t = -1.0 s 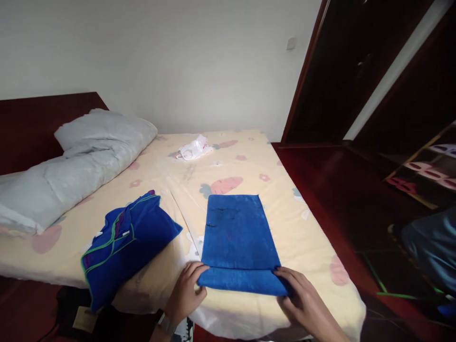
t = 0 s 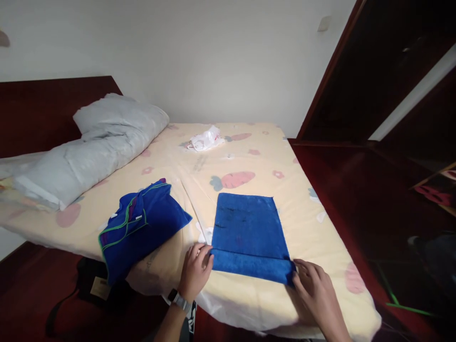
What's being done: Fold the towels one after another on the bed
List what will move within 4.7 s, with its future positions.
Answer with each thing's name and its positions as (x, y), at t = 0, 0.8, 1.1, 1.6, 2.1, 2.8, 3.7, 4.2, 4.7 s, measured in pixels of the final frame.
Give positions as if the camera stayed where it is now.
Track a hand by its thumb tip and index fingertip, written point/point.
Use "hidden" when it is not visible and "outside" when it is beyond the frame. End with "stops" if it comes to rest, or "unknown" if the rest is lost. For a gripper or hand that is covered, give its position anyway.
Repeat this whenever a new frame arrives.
plain blue towel: (250, 237) (249, 228) (250, 243) (251, 238) (253, 243) (252, 246) (254, 254) (256, 239) (256, 239)
left hand: (211, 258)/(214, 249) (213, 246)/(213, 236) (212, 252)/(213, 246) (211, 262)/(221, 248) (213, 248)/(212, 239) (213, 258)/(221, 244) (216, 262)/(225, 248) (219, 233)/(217, 229) (220, 233)/(218, 236)
right hand: (293, 274)/(293, 262) (290, 258)/(289, 252) (293, 268)/(293, 259) (290, 271)/(289, 256) (295, 266)/(297, 254) (289, 274)/(287, 257) (292, 277)/(290, 259) unknown

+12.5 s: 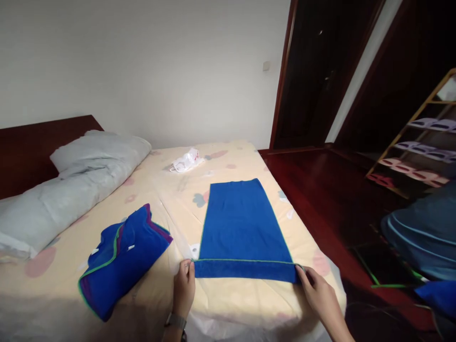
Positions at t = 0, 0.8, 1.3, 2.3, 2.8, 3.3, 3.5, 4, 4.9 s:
blue towel with green trim: (242, 231) (244, 235) (244, 236) (245, 236) (245, 240) (244, 234) (244, 231) (245, 231) (246, 237)
left hand: (192, 263)/(192, 262) (203, 276)/(203, 274) (197, 271)/(196, 286) (200, 271)/(198, 278) (201, 270)/(199, 275) (203, 277)/(208, 273) (200, 266)/(202, 265) (203, 266)/(202, 259) (201, 267)/(202, 259)
right hand: (297, 269)/(295, 272) (297, 273)/(301, 273) (293, 269)/(302, 280) (301, 271)/(307, 280) (301, 284)/(297, 277) (303, 277)/(302, 275) (307, 269)/(305, 271) (300, 269)/(301, 269) (300, 268)/(301, 270)

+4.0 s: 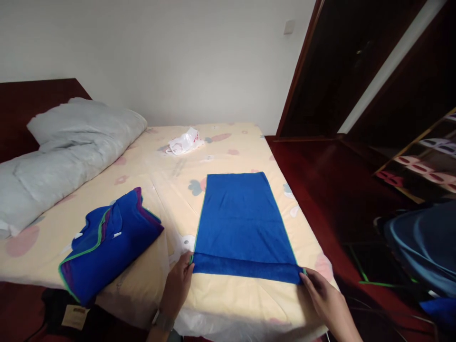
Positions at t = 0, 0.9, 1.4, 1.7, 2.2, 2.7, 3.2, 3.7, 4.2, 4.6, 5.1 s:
blue towel with green trim: (242, 227) (243, 234) (243, 236) (244, 235) (244, 235) (245, 240) (244, 240) (243, 230) (243, 228) (244, 237) (244, 238)
left hand: (193, 263)/(193, 254) (191, 263)/(193, 254) (189, 263)/(190, 270) (192, 265)/(191, 273) (195, 263)/(189, 274) (192, 268)/(187, 273) (186, 291)/(202, 273) (191, 260)/(194, 264) (194, 256)/(194, 261) (197, 260)/(191, 271) (193, 261)/(189, 270)
right hand: (300, 274)/(299, 271) (300, 273)/(299, 272) (299, 272)/(301, 274) (299, 270)/(300, 273) (299, 269)/(300, 275) (304, 276)/(307, 280) (302, 299)/(292, 280) (305, 273)/(302, 269) (303, 268)/(300, 264) (298, 268)/(301, 268) (299, 267)/(305, 277)

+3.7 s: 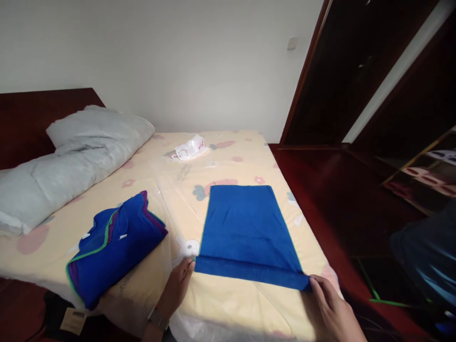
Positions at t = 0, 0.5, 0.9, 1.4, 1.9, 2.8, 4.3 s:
blue towel with green trim: (247, 237) (247, 234) (247, 244) (248, 244) (247, 244) (247, 236) (249, 250)
left hand: (195, 263)/(197, 269) (198, 260)/(198, 266) (200, 264)/(194, 275) (197, 265)/(192, 275) (199, 288)/(211, 272) (203, 258)/(200, 254) (195, 288)/(210, 268)
right hand: (311, 283)/(307, 279) (308, 278)/(305, 274) (303, 278)/(306, 278) (304, 276)/(310, 287) (305, 306)/(294, 284) (305, 276)/(303, 271) (305, 300)/(298, 280)

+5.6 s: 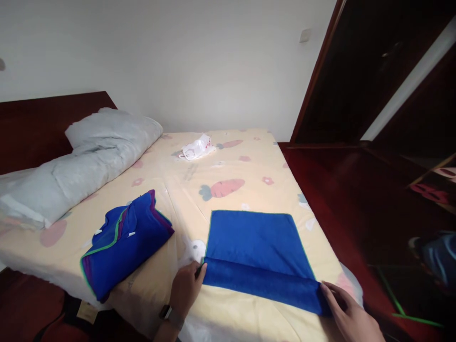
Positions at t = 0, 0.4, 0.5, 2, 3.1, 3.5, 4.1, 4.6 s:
blue towel with green trim: (258, 258) (258, 256) (257, 257) (257, 262) (255, 255) (257, 272) (256, 268) (254, 250)
left hand: (205, 264)/(201, 275) (207, 265)/(201, 277) (205, 267)/(199, 278) (204, 264)/(198, 275) (202, 267)/(208, 259) (202, 263)/(202, 259) (198, 274)/(207, 262) (201, 239)/(202, 243)
right hand: (320, 286)/(320, 285) (311, 277)/(315, 284) (313, 280)/(320, 284) (322, 281)/(323, 285) (314, 287)/(312, 276) (317, 289)/(318, 289) (314, 299)/(308, 279) (318, 261)/(314, 260)

